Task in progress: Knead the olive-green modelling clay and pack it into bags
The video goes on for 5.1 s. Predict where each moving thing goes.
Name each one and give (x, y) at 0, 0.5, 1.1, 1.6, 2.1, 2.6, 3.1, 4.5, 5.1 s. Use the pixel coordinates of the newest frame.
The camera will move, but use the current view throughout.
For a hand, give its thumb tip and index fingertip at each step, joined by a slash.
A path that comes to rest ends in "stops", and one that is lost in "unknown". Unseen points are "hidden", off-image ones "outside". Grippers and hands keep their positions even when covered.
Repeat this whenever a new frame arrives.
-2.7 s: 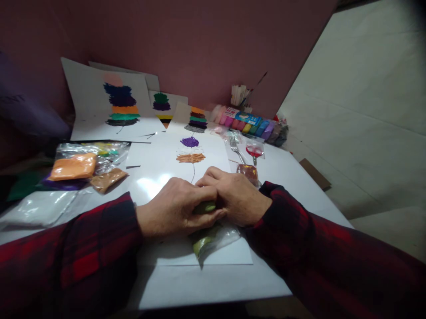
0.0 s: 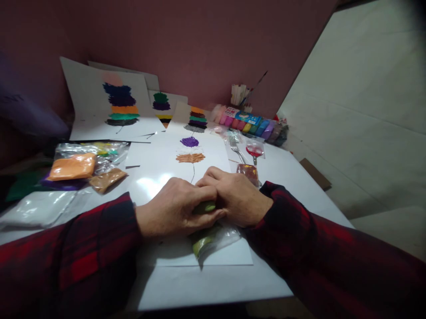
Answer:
olive-green clay lump: (207, 207) (207, 208) (207, 207) (207, 207) (207, 207) (207, 207) (207, 207) (207, 200) (182, 163)
left hand: (221, 212)/(211, 212) (221, 212)/(211, 212) (221, 212)/(211, 212) (221, 212)/(211, 211) (220, 212)/(212, 212) (220, 212)/(212, 212) (221, 212)/(212, 211) (218, 203)/(214, 203) (198, 156)/(191, 172)
right hand: (198, 207)/(198, 195) (198, 206)/(198, 196) (198, 208)/(198, 196) (199, 208)/(198, 196) (199, 207)/(199, 197) (199, 208)/(198, 197) (199, 207)/(198, 197) (204, 202)/(204, 198) (207, 161)/(208, 166)

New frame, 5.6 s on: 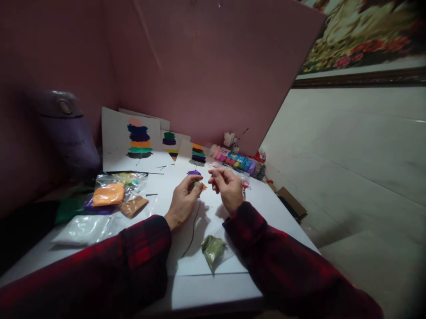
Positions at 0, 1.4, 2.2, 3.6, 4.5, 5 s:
clear bag of olive-green clay: (214, 252) (217, 250) (203, 203) hidden (200, 209) (200, 209)
clear bag of dark brown clay: (240, 201) (240, 201) (240, 201) (235, 190) (213, 192) (208, 193)
left hand: (205, 182)/(203, 182) (219, 236)/(214, 236) (189, 169)/(189, 179) (210, 191)/(214, 179) (205, 187)/(208, 190) (202, 187)/(204, 190)
right hand: (211, 170)/(210, 174) (205, 183)/(205, 191) (201, 196)/(203, 196) (237, 188)/(234, 189) (221, 184)/(214, 188) (219, 181)/(215, 190)

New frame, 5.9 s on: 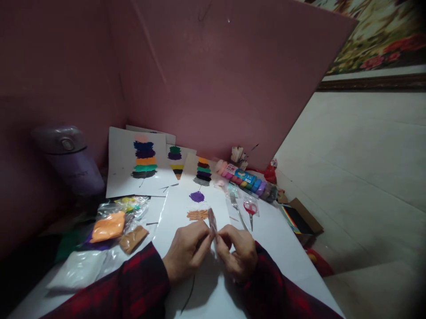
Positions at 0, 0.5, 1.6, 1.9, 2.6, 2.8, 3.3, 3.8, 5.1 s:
clear bag of dark brown clay: (212, 222) (211, 230) (215, 228) (215, 230) (218, 230) (220, 227) (220, 227) (218, 233) (222, 236)
left hand: (211, 235)/(209, 245) (206, 232)/(199, 245) (211, 237)/(220, 229) (210, 232)/(214, 221) (210, 232)/(212, 229) (209, 228)/(211, 225) (209, 230)/(210, 232) (214, 238)/(205, 231) (217, 240)/(212, 233)
right hand: (221, 237)/(218, 247) (223, 232)/(225, 246) (220, 234)/(220, 245) (218, 236)/(218, 247) (219, 234)/(216, 244) (221, 226)/(218, 217) (217, 226)/(215, 219) (218, 230)/(213, 228) (226, 225)/(221, 226)

